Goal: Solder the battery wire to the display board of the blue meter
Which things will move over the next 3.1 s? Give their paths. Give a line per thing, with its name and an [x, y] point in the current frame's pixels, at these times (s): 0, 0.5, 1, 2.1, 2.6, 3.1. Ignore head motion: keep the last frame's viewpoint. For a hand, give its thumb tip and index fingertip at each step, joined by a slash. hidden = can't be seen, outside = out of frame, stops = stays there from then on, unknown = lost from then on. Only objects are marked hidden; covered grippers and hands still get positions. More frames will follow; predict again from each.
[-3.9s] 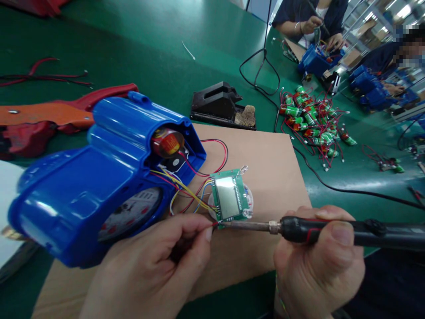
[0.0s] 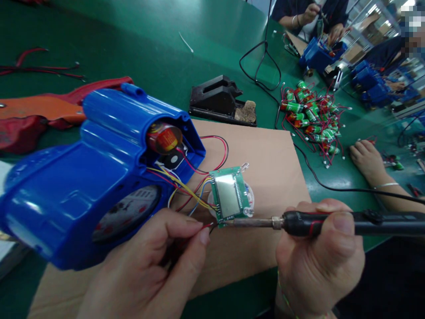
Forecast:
black soldering iron: [321, 223] [336, 223] [373, 221] [371, 73] [275, 59] [279, 54]
red and black battery wire: hidden hidden [173, 248] hidden hidden outside
right hand: [339, 219]/[320, 214] [368, 219]/[337, 212] [385, 211]/[358, 215] [359, 62]/[315, 101] [264, 54]/[259, 68] [253, 193]/[252, 140]

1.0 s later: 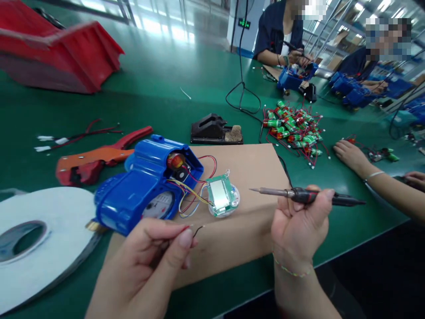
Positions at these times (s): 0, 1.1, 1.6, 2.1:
black soldering iron: [308, 196] [281, 110] [239, 103] [237, 103]
red and black battery wire: [185, 232] hidden hidden [149, 267]
right hand: [330, 191]/[309, 197] [286, 99]/[273, 122] [236, 97]/[236, 105] [234, 191]/[234, 155]

